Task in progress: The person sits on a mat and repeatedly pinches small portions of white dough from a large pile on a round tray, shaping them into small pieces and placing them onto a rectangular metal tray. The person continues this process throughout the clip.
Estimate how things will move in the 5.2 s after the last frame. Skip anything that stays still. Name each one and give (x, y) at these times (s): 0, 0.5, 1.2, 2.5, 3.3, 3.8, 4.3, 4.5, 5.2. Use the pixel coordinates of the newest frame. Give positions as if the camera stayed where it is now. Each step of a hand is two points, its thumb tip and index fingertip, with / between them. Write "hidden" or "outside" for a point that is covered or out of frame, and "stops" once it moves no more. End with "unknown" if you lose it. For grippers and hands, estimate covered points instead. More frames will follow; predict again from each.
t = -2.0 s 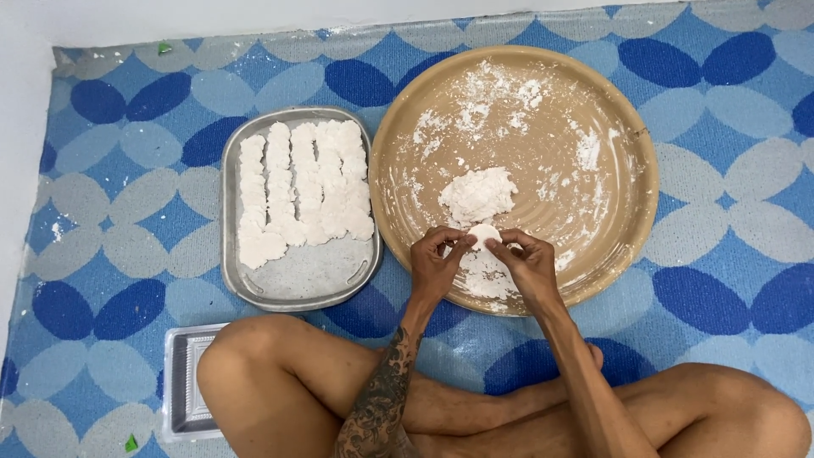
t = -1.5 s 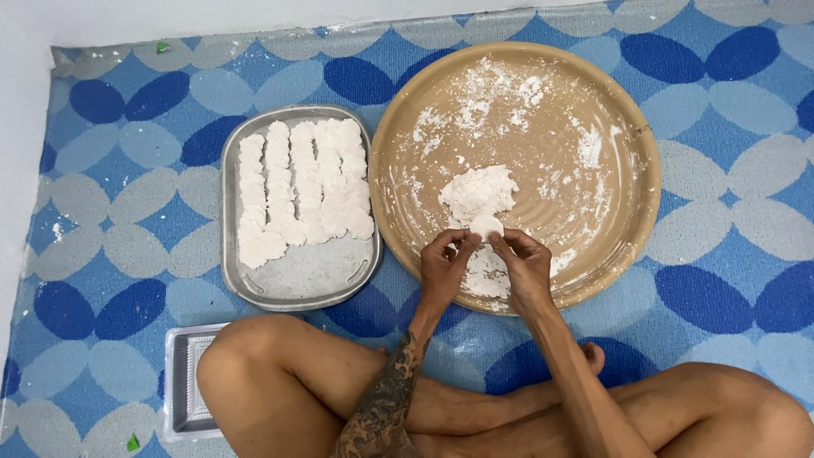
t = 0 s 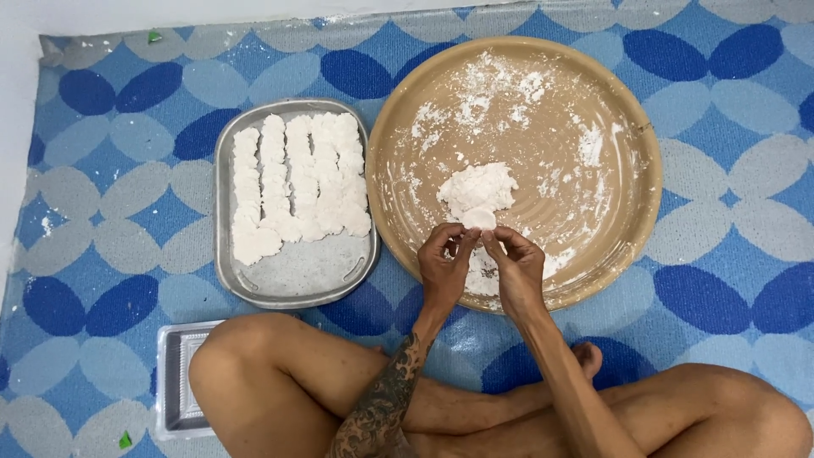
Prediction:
flat white dough disc: (478, 221) (484, 224) (477, 226) (468, 228) (466, 230) (477, 231) (476, 234) (475, 235) (434, 196)
left hand: (478, 231)/(472, 236) (486, 239)/(474, 234) (476, 229)/(473, 230) (473, 229)/(463, 213) (459, 220)/(458, 220) (469, 241)/(470, 234) (467, 231)/(467, 229) (466, 228)/(467, 226) (381, 188)/(376, 169)
right hand: (481, 232)/(484, 233) (486, 232)/(487, 233) (479, 235)/(486, 225) (475, 223)/(476, 221) (467, 230)/(471, 232) (479, 237)/(481, 233) (476, 238)/(478, 239) (476, 240)/(478, 240) (419, 205)/(434, 192)

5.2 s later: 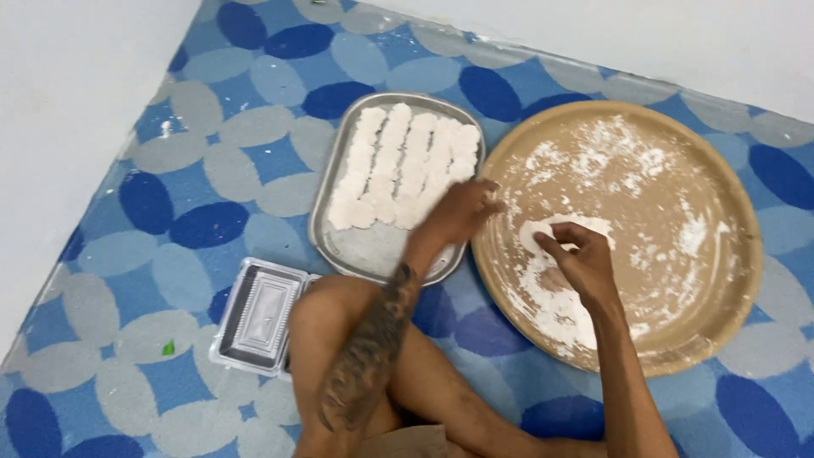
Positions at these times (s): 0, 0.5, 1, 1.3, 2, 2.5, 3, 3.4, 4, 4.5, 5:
flat white dough disc: (546, 234) (383, 221) hidden hidden hidden hidden hidden hidden hidden hidden hidden
small white dough piece: hidden hidden hidden hidden hidden (602, 238) (628, 236) (622, 272) (611, 275) (611, 275) (621, 279)
left hand: (503, 210)/(499, 191) (378, 164)/(375, 154) (419, 181)/(419, 175) (489, 218)/(497, 210) (583, 264)/(581, 230) (581, 262)/(579, 231) (581, 264)/(583, 226) (537, 263)/(542, 240) (541, 263)/(546, 243) stops
right hand: (531, 237)/(544, 231) (385, 225)/(389, 211) (564, 216)/(569, 200) (589, 234)/(599, 216) (586, 245)/(590, 235) (597, 241)/(601, 232) (629, 250)/(635, 233) (618, 281)/(623, 266) (621, 283)/(613, 284) (610, 287)/(617, 273) (617, 291)/(623, 279)

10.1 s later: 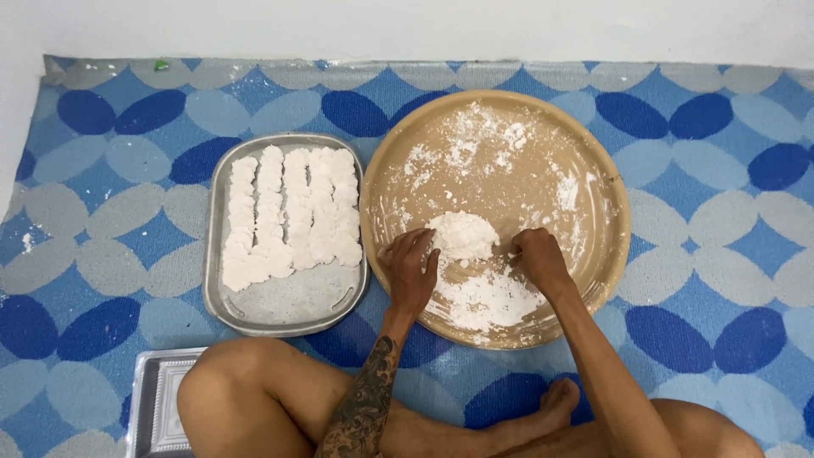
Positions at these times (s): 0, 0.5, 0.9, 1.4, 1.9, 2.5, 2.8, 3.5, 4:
small white dough piece: (514, 254) (523, 256) (501, 257) (519, 263) (519, 257) (526, 267) (518, 261) (523, 265) (523, 268)
right hand: (514, 263)/(514, 257) (521, 264)/(529, 251) (514, 264)/(510, 263) (526, 277)/(519, 267) (514, 265)/(514, 258) (524, 273)/(523, 265) (522, 271)/(515, 263) (523, 274)/(524, 269) (529, 272)/(521, 264)

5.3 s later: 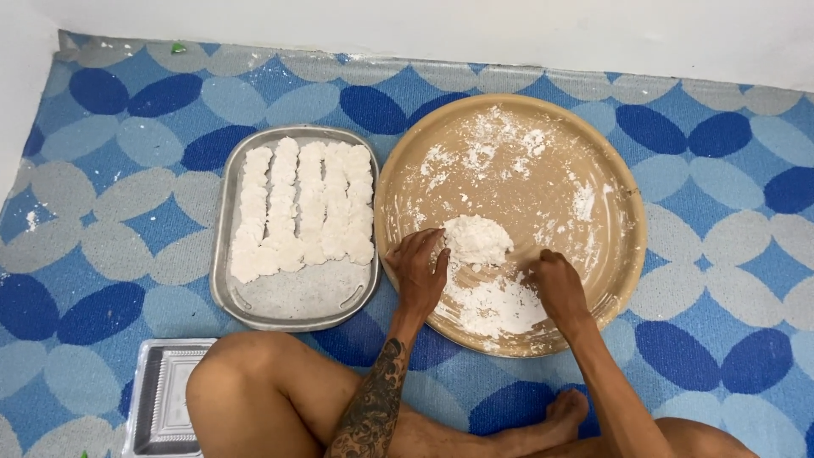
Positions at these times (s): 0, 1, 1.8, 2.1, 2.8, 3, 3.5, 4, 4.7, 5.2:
right hand: (528, 280)/(526, 276) (519, 272)/(522, 266) (524, 255)/(523, 253) (531, 269)/(541, 260) (527, 268)/(526, 270) (531, 283)/(528, 265) (523, 269)/(519, 264) (530, 275)/(540, 264) (522, 274)/(522, 265) (527, 265)/(524, 264)

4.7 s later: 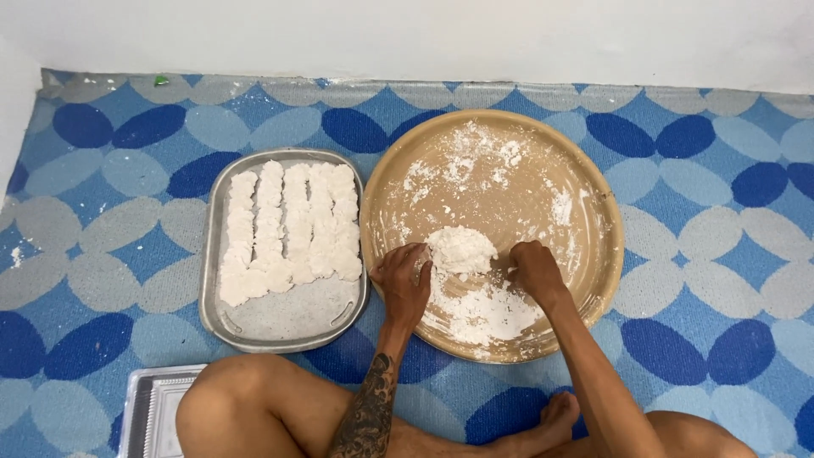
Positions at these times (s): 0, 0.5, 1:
small white dough piece: (514, 267) (509, 273) (502, 281)
left hand: (429, 264)/(427, 248) (431, 266)/(429, 251) (464, 285)/(465, 272)
right hand: (509, 281)/(509, 272) (513, 271)/(510, 271) (499, 295)/(506, 278)

